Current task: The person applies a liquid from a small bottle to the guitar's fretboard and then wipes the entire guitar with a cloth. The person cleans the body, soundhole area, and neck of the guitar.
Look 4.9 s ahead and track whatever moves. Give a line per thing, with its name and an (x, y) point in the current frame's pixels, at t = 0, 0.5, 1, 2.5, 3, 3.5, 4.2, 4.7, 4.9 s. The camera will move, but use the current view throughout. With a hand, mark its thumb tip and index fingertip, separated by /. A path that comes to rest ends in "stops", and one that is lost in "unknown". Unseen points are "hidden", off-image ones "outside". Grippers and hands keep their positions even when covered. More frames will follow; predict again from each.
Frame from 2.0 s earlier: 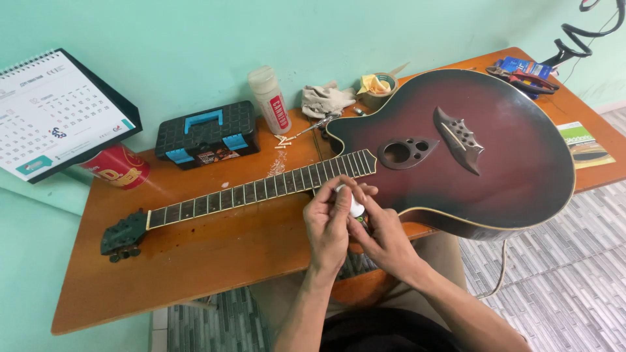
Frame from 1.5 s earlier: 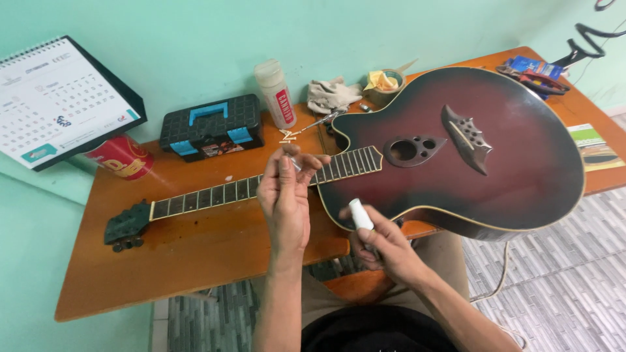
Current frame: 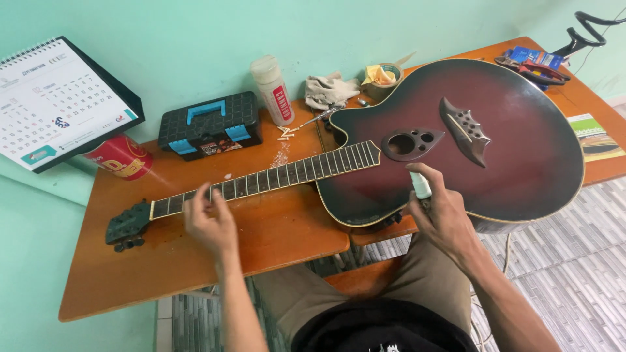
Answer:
small spray bottle with white nozzle: (424, 194) (409, 164) (409, 123) (400, 186) (330, 179) (312, 176) (277, 188) (243, 196) (225, 200)
small clear bottle cap: (209, 205) (188, 221) (190, 222) (187, 221) (185, 222) (185, 221) (180, 227) (174, 234) (170, 238)
left hand: (215, 193)/(210, 186) (191, 209)/(186, 203) (191, 209)/(186, 203) (190, 207)/(184, 202) (188, 208)/(183, 201) (187, 207)/(180, 202) (181, 215)/(173, 207) (176, 223)/(163, 215) (172, 228)/(152, 222)
right hand: (409, 201)/(407, 170) (403, 177)/(398, 143) (405, 136)/(398, 104) (395, 198)/(387, 165) (330, 192)/(315, 160) (313, 189)/(300, 161) (279, 201)/(268, 175) (244, 206)/(230, 184) (228, 213)/(210, 189)

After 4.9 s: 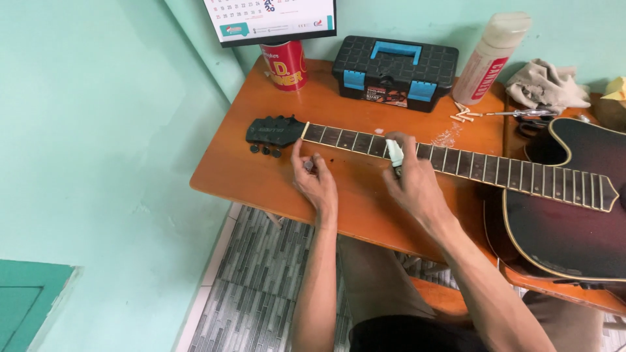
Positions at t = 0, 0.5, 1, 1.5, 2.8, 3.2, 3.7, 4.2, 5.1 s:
small spray bottle with white nozzle: (396, 159) (361, 151) (327, 145) (320, 139) outside (624, 240) outside outside (492, 124)
small clear bottle cap: (309, 165) (307, 168) (303, 171) (303, 168) (365, 149) (587, 190) outside outside (495, 112)
left hand: (315, 157)/(302, 142) (313, 160)/(302, 147) (311, 164)/(304, 151) (310, 163)/(302, 147) (360, 141)/(354, 125) (579, 189)/(593, 167) outside outside (488, 137)/(498, 118)
right hand: (391, 174)/(388, 140) (359, 166)/(354, 135) (328, 159)/(322, 131) (319, 154)/(312, 123) (615, 219)/outside (583, 248)/outside (602, 248)/outside (606, 254)/outside (598, 98)/(599, 93)

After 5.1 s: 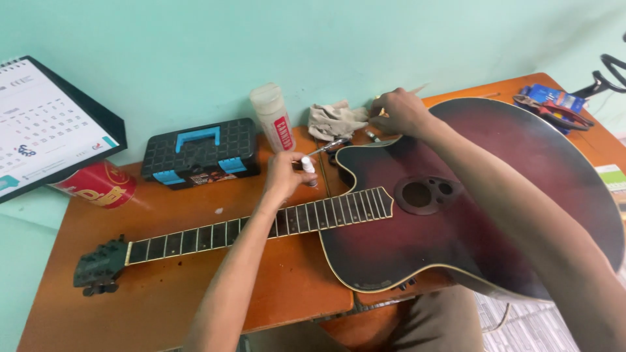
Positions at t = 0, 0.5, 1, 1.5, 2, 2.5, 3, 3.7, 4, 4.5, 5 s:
beige cleaning cloth: (335, 121) (335, 121) (335, 121) (339, 110) (409, 102) (576, 178) (507, 237) (337, 259) (414, 246) (418, 250) (437, 240)
left hand: (316, 179)/(315, 162) (321, 193)/(315, 175) (291, 194)/(290, 169) (209, 234)/(211, 225) (207, 231)/(212, 223) (206, 233)/(213, 225) (204, 234)/(211, 228) (209, 229)/(217, 223) (206, 230)/(217, 224) stops
right hand: (372, 121)/(372, 116) (397, 106)/(401, 105) (352, 117)/(356, 100) (332, 101)/(341, 90) (440, 10)/(449, 34) (590, 84)/(603, 98) (484, 261)/(501, 178) (344, 295)/(322, 261) (417, 273)/(404, 235) (407, 283)/(401, 254) (433, 278)/(415, 229)

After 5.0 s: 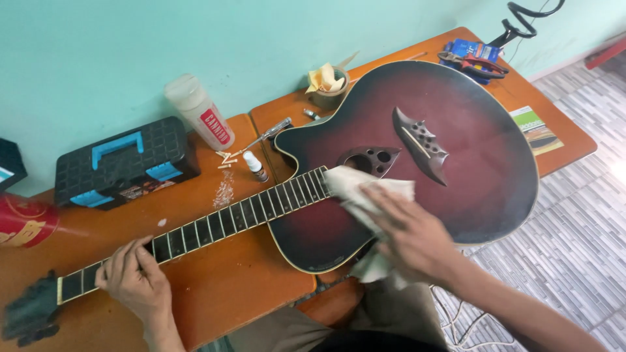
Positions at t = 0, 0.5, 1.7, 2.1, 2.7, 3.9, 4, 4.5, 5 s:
beige cleaning cloth: (377, 210) (409, 210) (381, 150) (344, 170) (319, 166) (431, 111) (429, 110) (359, 134) (438, 80)
left hand: (136, 246)/(151, 240) (136, 244)/(152, 239) (145, 248)/(155, 239) (145, 249)/(154, 239) (313, 217)/(291, 177) (306, 211)/(282, 191) (306, 211)/(283, 191) (303, 208)/(280, 197) (305, 208)/(282, 199)
right hand: (378, 247)/(353, 205) (413, 233)/(397, 198) (374, 163)/(358, 137) (349, 175)/(316, 153) (313, 188)/(292, 168) (429, 97)/(412, 78) (415, 97)/(401, 85) (323, 169)/(299, 149) (447, 76)/(410, 60)

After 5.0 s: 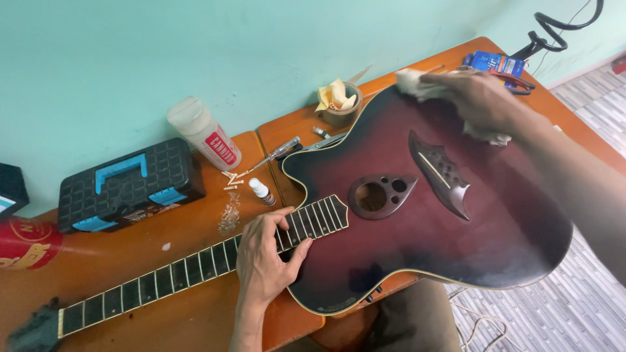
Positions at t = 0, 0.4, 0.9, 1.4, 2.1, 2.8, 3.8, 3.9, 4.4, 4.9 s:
beige cleaning cloth: (455, 100) (369, 148) (446, 89) (374, 133) (463, 178) (445, 132) (455, 120) (446, 138) (533, 188) (391, 150)
left hand: (309, 240)/(286, 231) (306, 240)/(282, 235) (308, 240)/(284, 236) (309, 241)/(283, 240) (309, 241)/(284, 238) (310, 243)/(287, 242) (310, 241)/(283, 243) stops
right hand: (465, 95)/(424, 78) (368, 171)/(318, 170) (423, 105)/(378, 97) (369, 154)/(334, 151) (466, 109)/(442, 106) (431, 121)/(424, 97) (441, 145)/(427, 112) (440, 176)/(422, 136) (526, 207)/(517, 163) (375, 181)/(361, 158)

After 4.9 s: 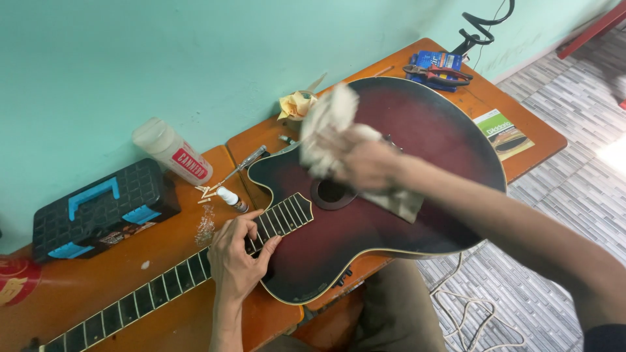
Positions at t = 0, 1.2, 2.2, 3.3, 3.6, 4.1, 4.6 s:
beige cleaning cloth: (347, 145) (439, 178) (430, 168) (435, 170) (433, 168) (436, 173) (434, 174)
right hand: (336, 175)/(322, 155) (386, 200)/(377, 188) (374, 172)/(367, 169) (377, 169)/(371, 167) (369, 198)/(362, 191) (377, 183)/(368, 170) (374, 174)/(370, 169)

